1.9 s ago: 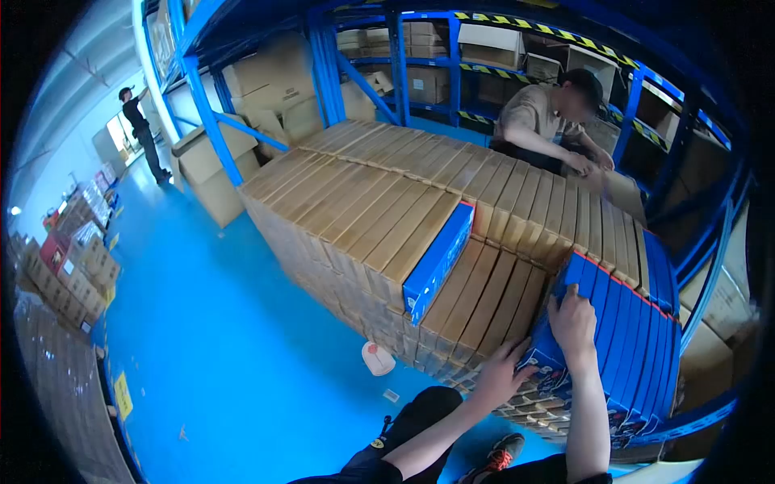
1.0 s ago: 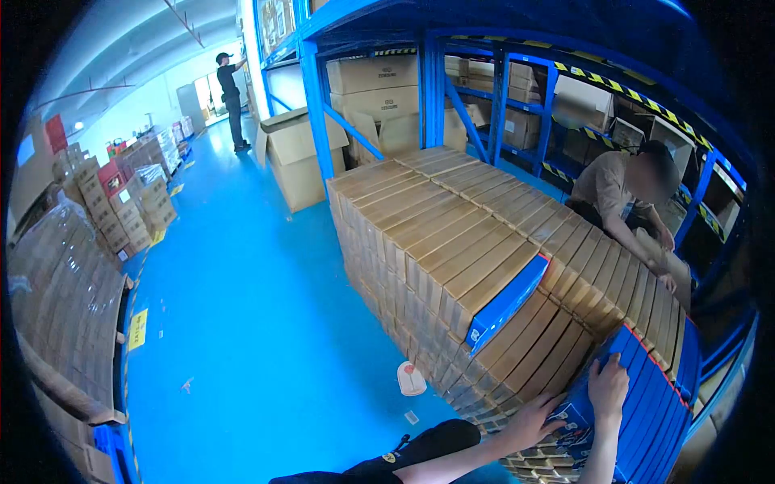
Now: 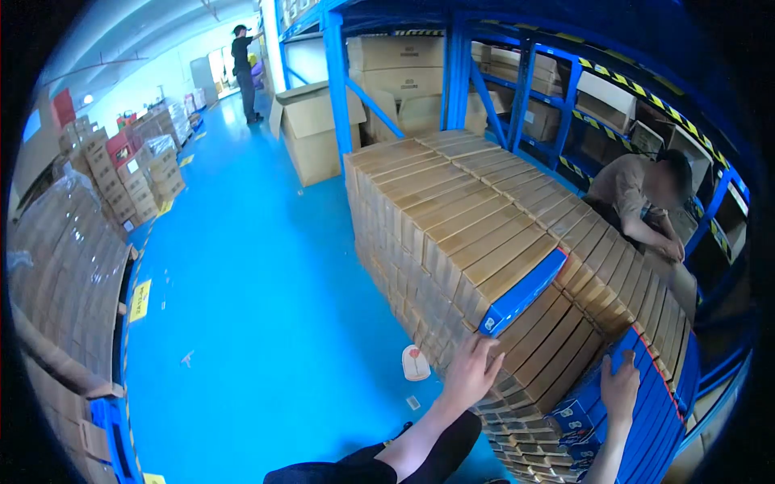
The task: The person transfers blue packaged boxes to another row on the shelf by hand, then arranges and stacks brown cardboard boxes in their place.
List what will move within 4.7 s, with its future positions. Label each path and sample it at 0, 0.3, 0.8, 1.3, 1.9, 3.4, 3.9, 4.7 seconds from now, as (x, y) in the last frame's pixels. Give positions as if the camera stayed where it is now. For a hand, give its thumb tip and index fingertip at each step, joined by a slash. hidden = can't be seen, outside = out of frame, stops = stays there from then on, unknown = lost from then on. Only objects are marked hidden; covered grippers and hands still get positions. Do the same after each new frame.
blue packaged box: (523, 293) (523, 293) (526, 303) (532, 312) (593, 349) (598, 363) (608, 353) (608, 353)
left hand: (502, 354)/(494, 339) (494, 345)/(482, 334) (493, 348)/(485, 340) (493, 362)/(492, 350) (544, 409)/(547, 397) (553, 424)/(549, 406) (491, 320)/(468, 300) (500, 317)/(493, 297)
right hand: (605, 357)/(621, 349) (544, 299)/(567, 286) (528, 285)/(550, 289) (539, 295)/(564, 292) (603, 342)/(627, 330) (597, 353)/(614, 354) (541, 293)/(563, 286) (503, 277)/(536, 277)

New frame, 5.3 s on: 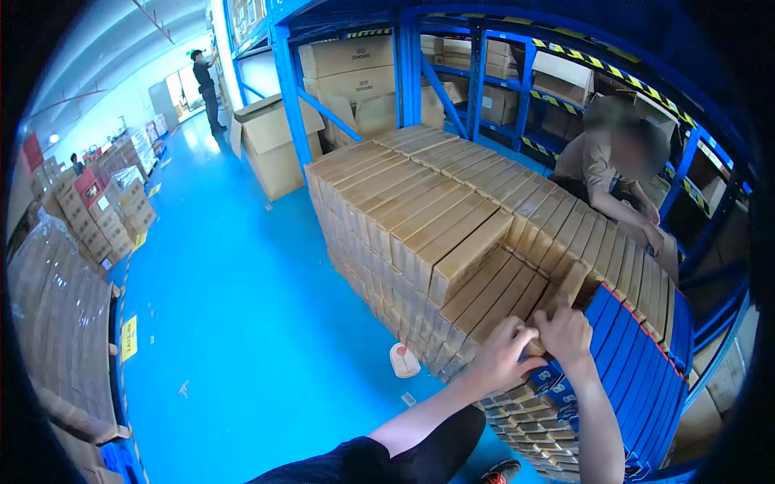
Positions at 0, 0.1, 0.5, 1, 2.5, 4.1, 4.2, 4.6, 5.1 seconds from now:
flat brown cardboard box: (561, 302) (569, 308) (568, 314) (569, 316) (557, 315) stops
left hand: (543, 362)/(535, 332) (549, 368)/(543, 338) (550, 373)/(541, 331) (549, 375)/(540, 333) outside unknown
right hand: (542, 313)/(566, 301) (550, 320)/(575, 304) (553, 324)/(576, 309) (556, 315)/(568, 324) unknown

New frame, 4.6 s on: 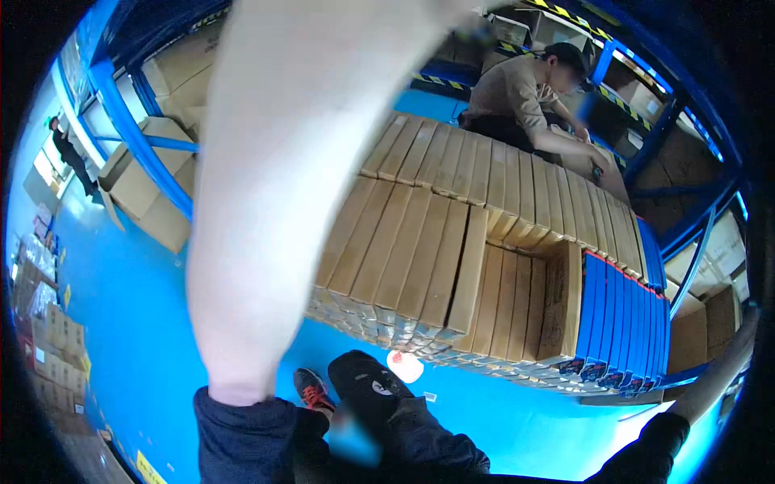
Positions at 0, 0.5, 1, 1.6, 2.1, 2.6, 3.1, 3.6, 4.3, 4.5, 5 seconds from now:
flat brown cardboard box: (467, 273) (467, 273) (467, 273) (467, 273) (471, 259) (475, 274) (551, 304) (555, 308) (537, 268) stops
left hand: (154, 269)/(206, 206) (170, 175)/(216, 146) (149, 112)/(214, 72) (494, 116)/(502, 112) (470, 347)/(467, 316) (466, 341)/(468, 324) (480, 365)/(487, 344) (453, 349)/(455, 335) (454, 322)/(447, 303) (453, 325)/(447, 307) (464, 345)/(467, 317)

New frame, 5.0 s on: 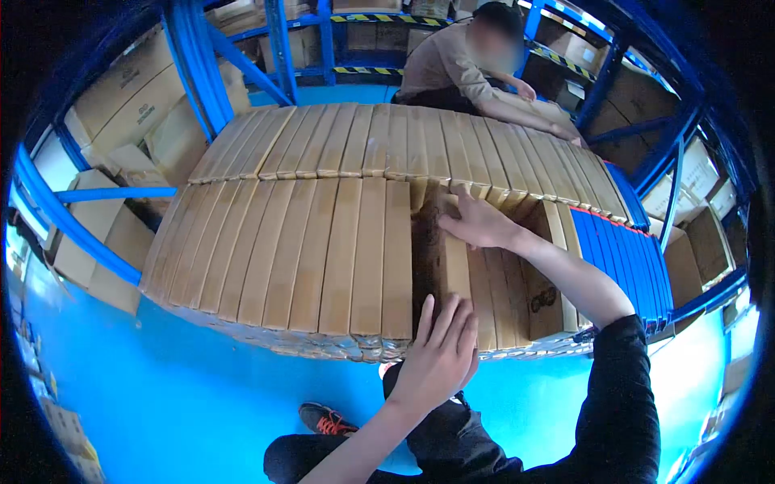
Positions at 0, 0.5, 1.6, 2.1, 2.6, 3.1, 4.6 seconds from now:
flat brown cardboard box: (448, 260) (539, 276) (534, 291) stops
flat brown cardboard box: (397, 257) (397, 257) (416, 261) (464, 273) (520, 275) (522, 273) (514, 244)
left hand: (473, 351)/(470, 318) (471, 354)/(471, 332) (449, 345)/(445, 317) (494, 360)/(492, 338) (515, 369)/(502, 332) (518, 346)/(505, 318) (459, 363)/(455, 341)
right hand: (439, 219)/(466, 187) (539, 224)/(542, 197) (399, 222)/(419, 183) (460, 233)/(475, 192) (520, 235)/(530, 214) (522, 239)/(531, 224) (424, 303)/(429, 295)

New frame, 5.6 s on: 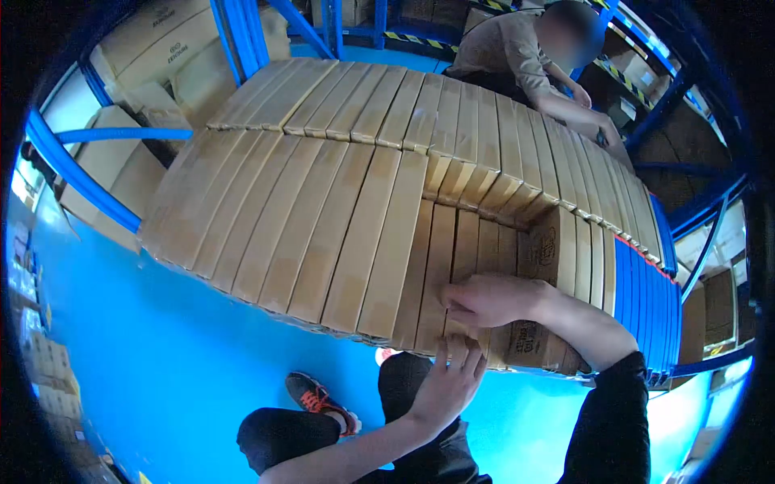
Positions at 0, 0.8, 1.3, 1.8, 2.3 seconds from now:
flat brown cardboard box: (395, 244) (395, 244) (399, 224) (424, 227) (467, 257)
left hand: (470, 377)/(473, 354) (483, 367)/(483, 348) (440, 324)/(423, 287) (447, 316)/(432, 294) (480, 340)/(455, 303)
right hand: (454, 315)/(460, 306) (458, 314)/(461, 303) (458, 316)/(448, 300) (451, 270)/(444, 254) (491, 196)/(498, 170)

